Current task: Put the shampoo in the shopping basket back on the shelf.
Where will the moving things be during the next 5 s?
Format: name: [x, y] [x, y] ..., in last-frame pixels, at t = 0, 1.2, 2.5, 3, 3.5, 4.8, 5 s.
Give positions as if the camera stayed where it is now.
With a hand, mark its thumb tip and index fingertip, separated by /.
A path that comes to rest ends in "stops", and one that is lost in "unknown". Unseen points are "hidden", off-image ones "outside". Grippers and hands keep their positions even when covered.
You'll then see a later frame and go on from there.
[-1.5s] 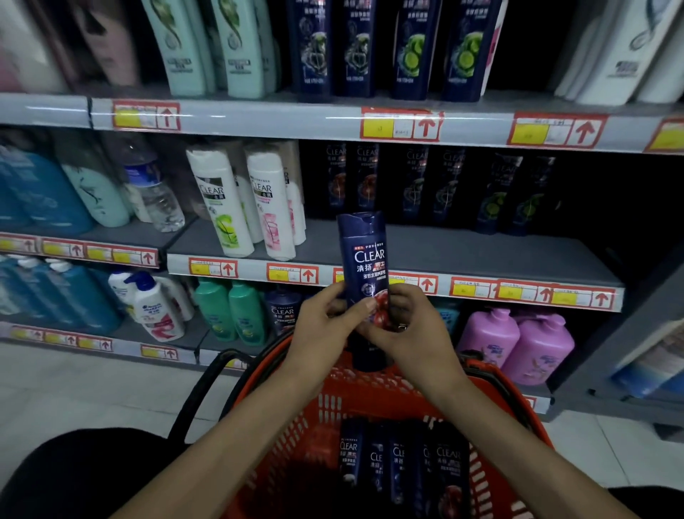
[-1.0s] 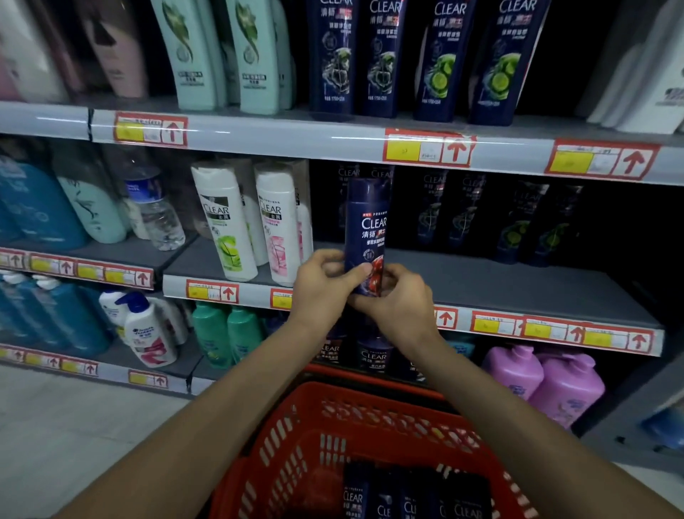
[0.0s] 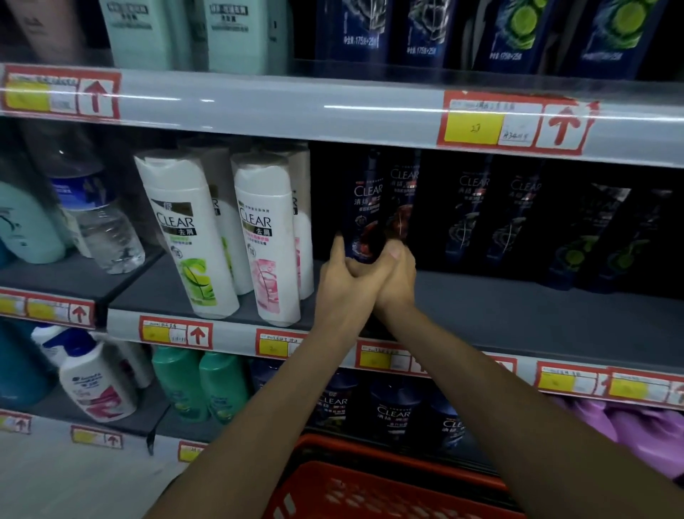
navy Clear shampoo bottle with red fruit: [364, 212] [356, 224] stops
left hand: [395, 249]/[345, 236] outside/[529, 390] outside outside outside [502, 473]/[478, 483] [501, 478]/[490, 493]
right hand: [356, 260]/[374, 266] outside/[671, 403] outside outside outside outside outside

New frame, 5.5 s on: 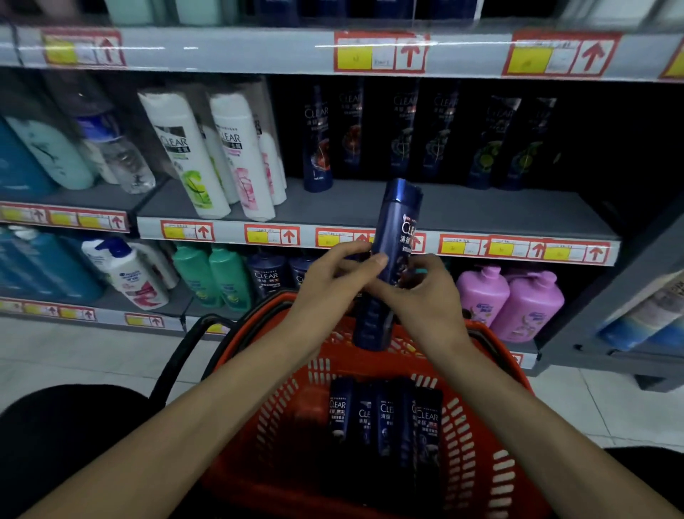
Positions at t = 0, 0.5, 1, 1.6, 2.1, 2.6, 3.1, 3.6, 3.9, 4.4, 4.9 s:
navy Clear shampoo bottle with red fruit: [388, 265] [367, 243] [370, 199] [363, 155] [357, 137] [355, 140] [349, 153] stops
left hand: [382, 253]/[378, 244] [357, 230]/[367, 229] [355, 221]/[353, 196] [342, 214]/[350, 174] [346, 201]/[335, 156] [348, 205]/[339, 162] [354, 198]/[345, 163] [379, 288]/[369, 223] [408, 389]/[396, 327] [427, 439]/[395, 402] [427, 421]/[399, 408]
right hand: [358, 276]/[397, 262] [362, 275]/[378, 248] [350, 247]/[373, 222] [346, 185]/[366, 166] [342, 165]/[360, 169] [343, 171]/[361, 168] [367, 204]/[389, 149] [420, 324]/[427, 248] [440, 436]/[427, 361] [492, 485]/[465, 466] [498, 487]/[473, 470]

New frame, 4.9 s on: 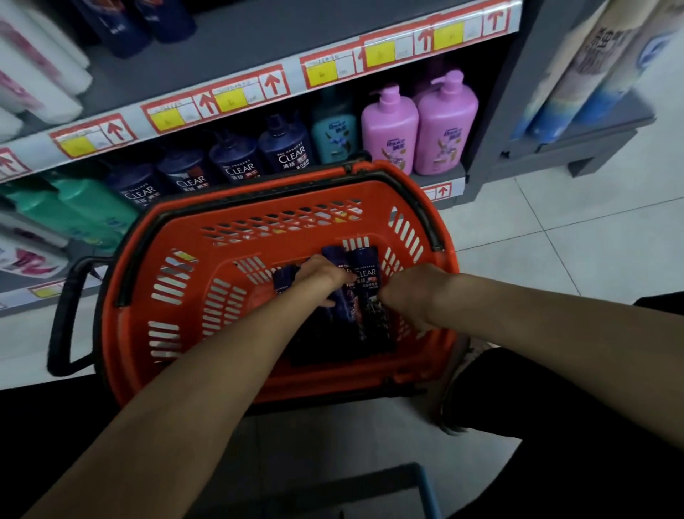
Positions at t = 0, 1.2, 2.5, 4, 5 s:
navy Clear shampoo bottle with red fruit: [344, 297] [243, 222] [234, 158] outside outside
left hand: [359, 279]/[333, 277] [240, 207]/[231, 209] [206, 138]/[215, 158] [49, 15]/outside [76, 33]/outside
right hand: [421, 311]/[400, 306] [270, 280]/[256, 199] [209, 212]/[234, 161] [78, 27]/[108, 5] [92, 40]/outside

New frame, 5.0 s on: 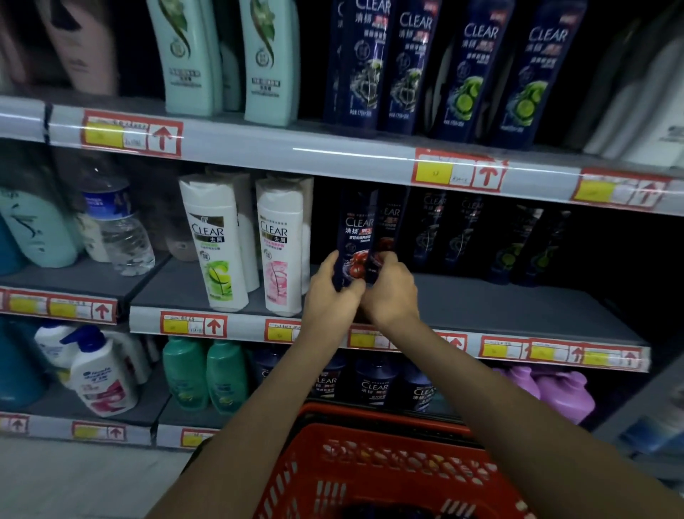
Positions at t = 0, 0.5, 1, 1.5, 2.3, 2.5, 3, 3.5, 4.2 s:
navy Clear shampoo bottle with silver emblem: outside outside outside outside outside outside outside [446, 492] [431, 471]
left hand: [359, 284]/[352, 246] [377, 329]/[360, 269] [486, 453]/[442, 353] outside outside outside outside [463, 493]/[430, 438] [451, 432]/[424, 450]
right hand: [352, 282]/[374, 262] [413, 352]/[440, 271] [509, 516]/[506, 356] outside outside outside outside outside/[487, 512] outside/[442, 461]

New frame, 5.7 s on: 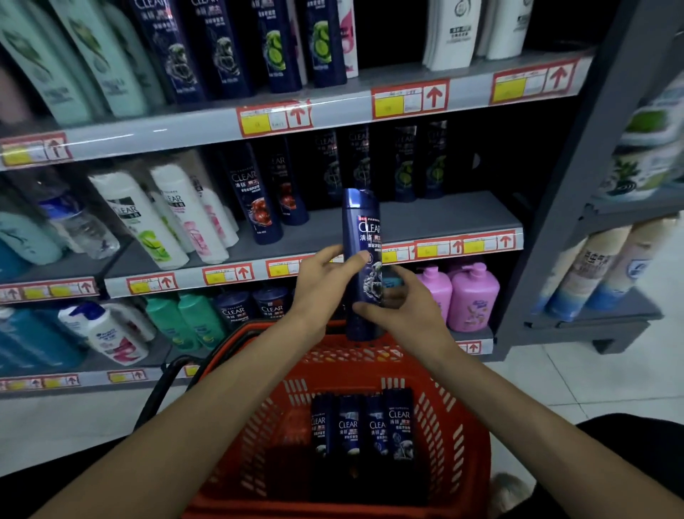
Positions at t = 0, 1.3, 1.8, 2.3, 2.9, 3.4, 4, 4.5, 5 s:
navy Clear shampoo bottle with silver emblem: [363, 265] [336, 179] [335, 174] [331, 178] stops
left hand: [367, 255]/[362, 249] [330, 198]/[320, 189] [325, 194]/[316, 187] [324, 207]/[312, 196] [328, 244]/[314, 210] [360, 402]/[355, 358] [413, 405]/[385, 387] [416, 411]/[382, 386] [411, 412]/[382, 399]
right hand: [356, 304]/[380, 266] [326, 205]/[346, 184] [324, 200]/[344, 193] [325, 211]/[349, 192] [347, 266]/[368, 201] [400, 442]/[387, 386] [430, 464]/[423, 465] [432, 470]/[422, 465] [439, 472]/[429, 464]

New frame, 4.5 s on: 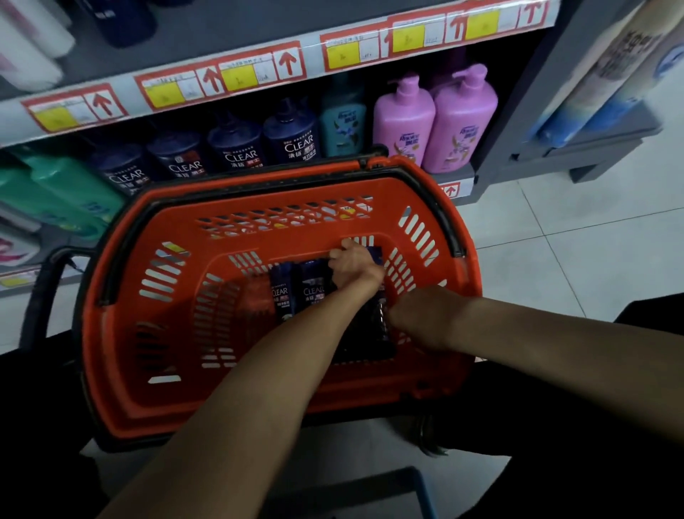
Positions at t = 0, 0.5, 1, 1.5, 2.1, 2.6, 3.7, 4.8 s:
navy Clear shampoo bottle with silver emblem: [373, 302] [375, 291] [349, 294] [215, 272] [248, 271] [255, 250] outside outside
left hand: [387, 268]/[348, 248] [383, 271]/[349, 261] [356, 274]/[338, 245] [268, 236]/[261, 231] [195, 167]/[222, 208] [275, 235]/[272, 235] outside outside
right hand: [409, 328]/[398, 322] [418, 329]/[406, 322] [407, 308]/[393, 292] [254, 321]/[283, 265] [278, 272]/[273, 258] [307, 244]/[291, 228] [333, 48]/[338, 28] outside

